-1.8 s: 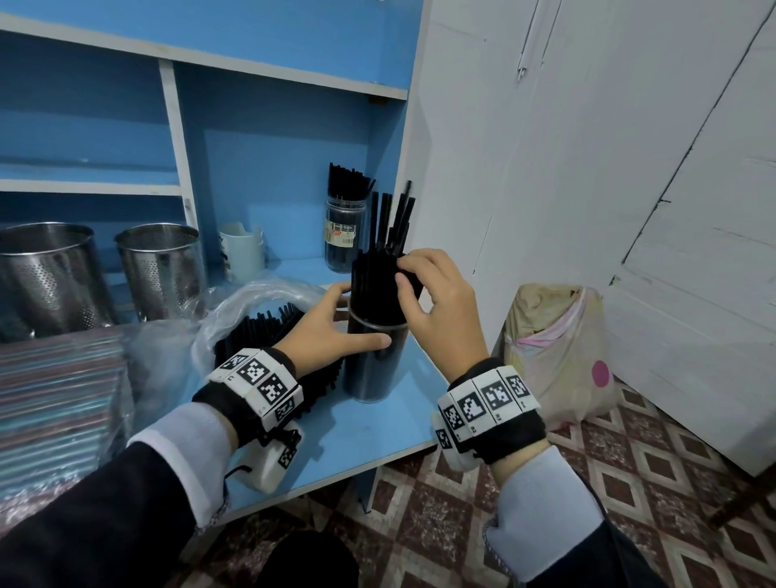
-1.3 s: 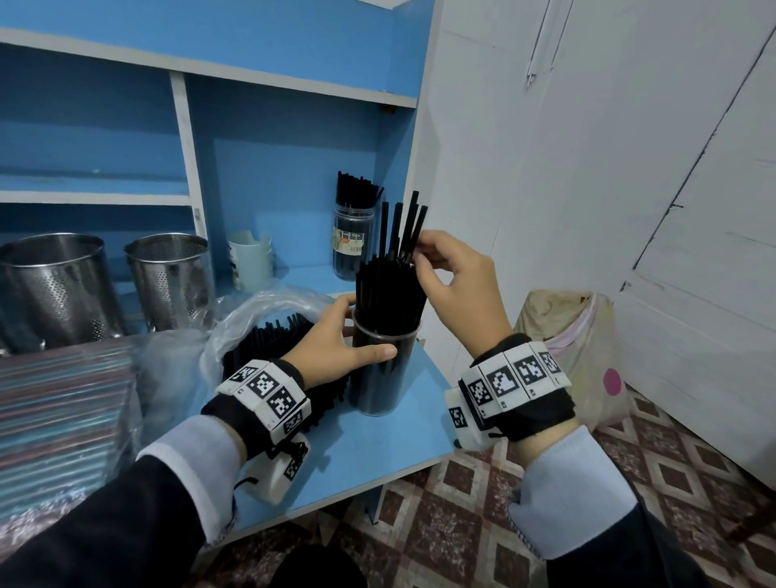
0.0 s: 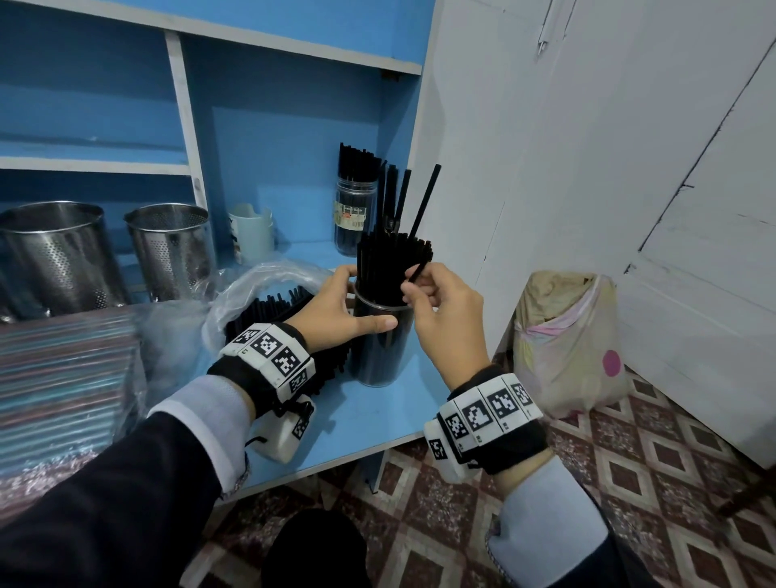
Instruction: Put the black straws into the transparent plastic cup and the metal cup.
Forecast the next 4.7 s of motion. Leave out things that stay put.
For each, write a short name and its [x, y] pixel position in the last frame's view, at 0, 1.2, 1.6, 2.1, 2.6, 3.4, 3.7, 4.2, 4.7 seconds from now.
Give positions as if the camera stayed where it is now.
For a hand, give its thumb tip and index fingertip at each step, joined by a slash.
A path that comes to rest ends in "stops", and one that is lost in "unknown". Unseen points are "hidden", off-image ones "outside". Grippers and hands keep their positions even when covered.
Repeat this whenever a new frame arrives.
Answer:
single black straw: [420, 269] [409, 228] [445, 245] [417, 236] hidden hidden hidden hidden hidden
right hand: [409, 283]/[406, 274] [412, 228]/[411, 204] [463, 226]/[458, 215] [418, 233]/[419, 222] [397, 233]/[408, 212] [399, 272]/[406, 271] [395, 286]/[401, 286] [396, 210]/[407, 208] [397, 262]/[403, 271]

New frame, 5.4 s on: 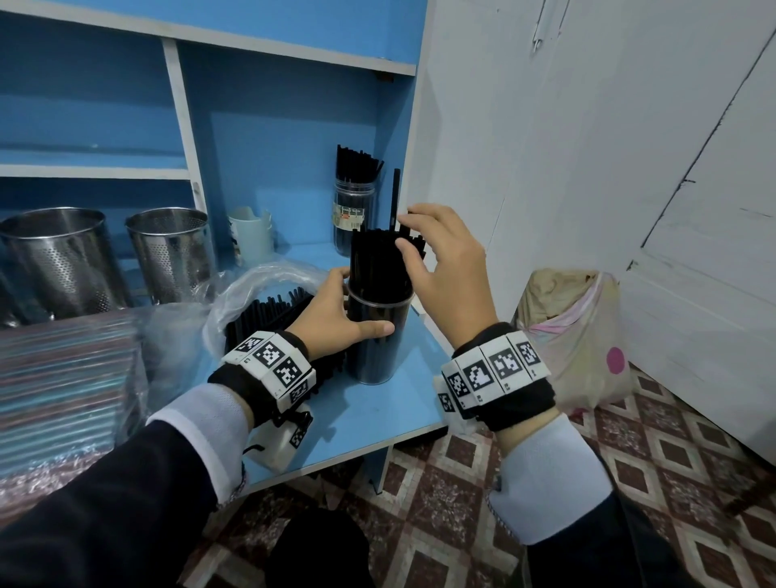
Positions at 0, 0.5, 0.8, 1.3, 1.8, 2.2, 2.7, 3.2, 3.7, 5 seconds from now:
right hand: [407, 238]/[406, 219] [398, 249]/[416, 228] [407, 256]/[411, 267] [395, 283]/[398, 288] [405, 238]/[401, 226] [399, 242]/[393, 241] [397, 213]/[401, 217] [395, 253]/[401, 223] [390, 266]/[404, 228] [389, 280]/[421, 250]

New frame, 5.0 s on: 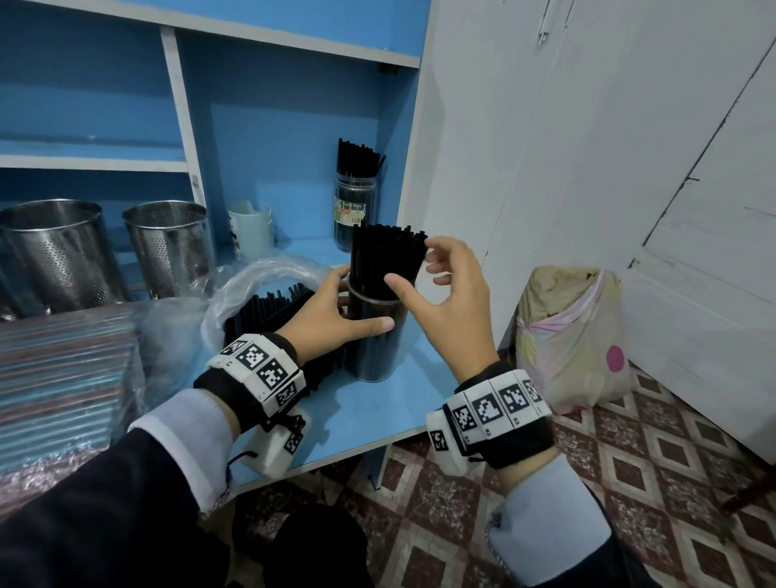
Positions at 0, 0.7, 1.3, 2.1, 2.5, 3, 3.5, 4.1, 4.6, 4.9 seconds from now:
transparent plastic cup of black straws: [376, 333] [374, 254] [310, 213] [304, 215] stops
light blue cup with DIY label: [251, 230] [251, 230] [251, 230] [251, 230] [252, 229] [244, 202] [309, 133] [384, 195] [370, 308] [344, 311]
clear plastic bag of black straws: [267, 313] [267, 313] [267, 313] [267, 313] [267, 313] [267, 313] [267, 313] [306, 336] [274, 331] [270, 331]
left hand: [391, 320]/[364, 268] [274, 227]/[268, 206] [204, 226]/[145, 210] [204, 227]/[148, 216] [203, 229]/[148, 214] [202, 226]/[143, 210] [284, 255]/[282, 226] [276, 258]/[293, 264] [244, 282]/[259, 284] [222, 278]/[267, 283]
right hand: [391, 276]/[424, 246] [352, 221]/[379, 193] [283, 180]/[322, 176] [272, 228]/[293, 227] [234, 231]/[273, 216] [241, 201]/[268, 180] [316, 136]/[344, 117] [390, 198]/[418, 173] [374, 306]/[403, 287] [366, 270]/[392, 241]

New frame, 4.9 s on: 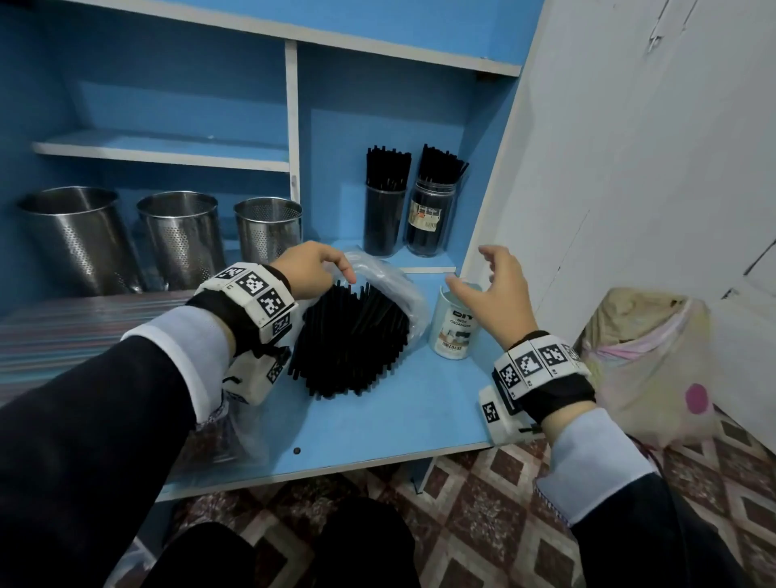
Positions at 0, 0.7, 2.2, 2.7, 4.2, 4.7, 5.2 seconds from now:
light blue cup with DIY label: [456, 323] [456, 323] [456, 323] [456, 323] [475, 317] [475, 334] [471, 338]
bunch of black straws: hidden [352, 307] [378, 302] [455, 304] [549, 211] [491, 274] [467, 283]
left hand: [315, 272]/[353, 281] [310, 276]/[354, 272] [360, 291]/[387, 262] [430, 317]/[430, 305] [502, 316]/[467, 262] [500, 335]/[446, 265] [359, 248]/[360, 225]
right hand: [449, 278]/[477, 251] [340, 336]/[326, 303] [396, 337]/[381, 325] [454, 322]/[435, 283] [527, 185]/[535, 206] [456, 282]/[475, 283] [440, 211]/[444, 216]

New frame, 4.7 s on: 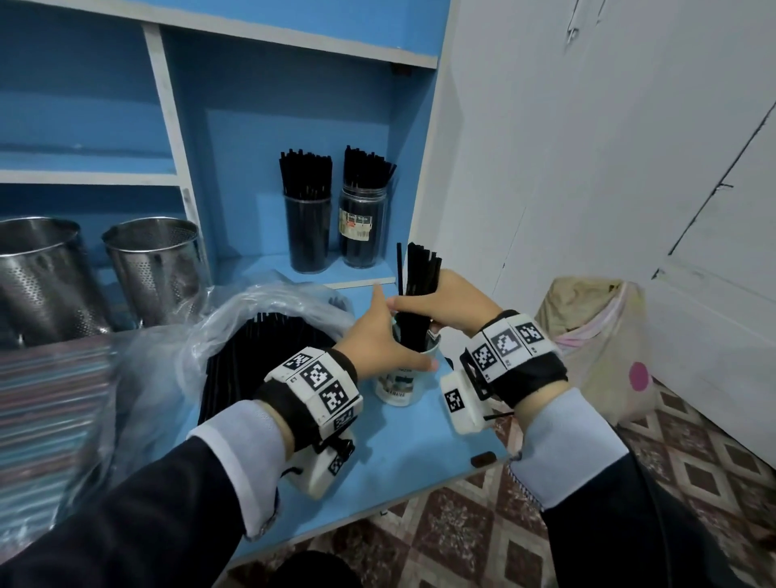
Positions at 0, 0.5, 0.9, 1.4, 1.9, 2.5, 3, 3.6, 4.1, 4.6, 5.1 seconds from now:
clear plastic bag of black straws: [261, 358] [261, 358] [256, 375] [261, 371] [263, 375] [260, 366] stops
bunch of black straws: [417, 297] [391, 304] stops
bunch of black straws: hidden hidden hidden [266, 351] [278, 383] [365, 399] [386, 346] [367, 376] [389, 346] [464, 266] [426, 278]
left hand: [437, 360]/[376, 282] [261, 277]/[260, 249] [219, 332]/[253, 322] [219, 322]/[256, 306] [220, 314]/[244, 297] [345, 370]/[352, 352] [406, 340]/[401, 345] [404, 370]/[395, 362] [414, 355]/[419, 344] [443, 354]/[371, 269] [432, 350]/[393, 306]
right hand: [385, 303]/[406, 303] [344, 230]/[351, 235] [251, 379]/[280, 353] [283, 377]/[276, 370] [294, 386]/[272, 362] [353, 415]/[303, 381] [375, 257]/[349, 228] [328, 314]/[334, 297] [338, 354]/[360, 296] [434, 225]/[453, 244] [400, 260]/[425, 267]

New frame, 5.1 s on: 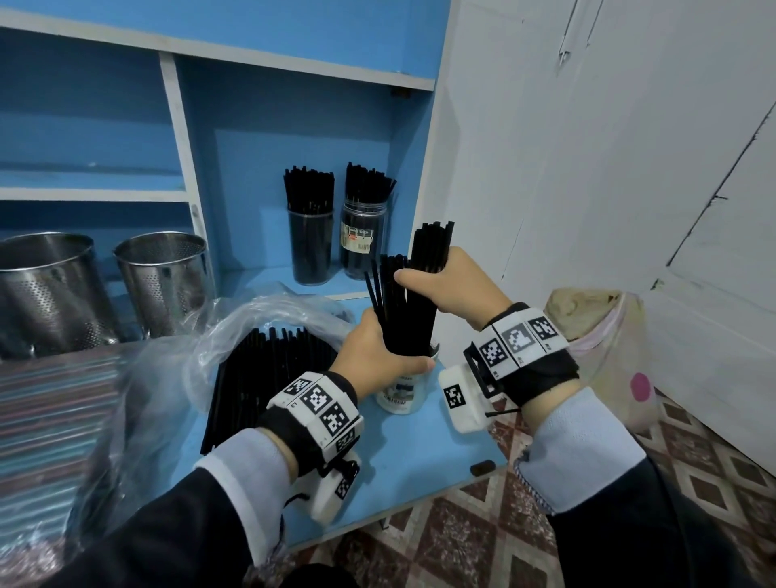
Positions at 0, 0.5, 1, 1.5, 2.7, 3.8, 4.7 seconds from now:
bunch of black straws: [423, 289] [409, 308] [393, 308] stops
bunch of black straws: hidden hidden hidden hidden [311, 369] [378, 367] [412, 355]
left hand: [431, 359]/[393, 317] [434, 360]/[390, 312] [413, 352]/[358, 297] [243, 319]/[249, 318] [238, 319]/[254, 294] [419, 377]/[410, 364] [427, 398]/[441, 376]
right hand: [399, 272]/[424, 278] [383, 292]/[400, 288] [380, 270]/[418, 229] [244, 370]/[258, 372] [307, 389]/[278, 365] [343, 304]/[338, 289] [372, 370]/[381, 359]

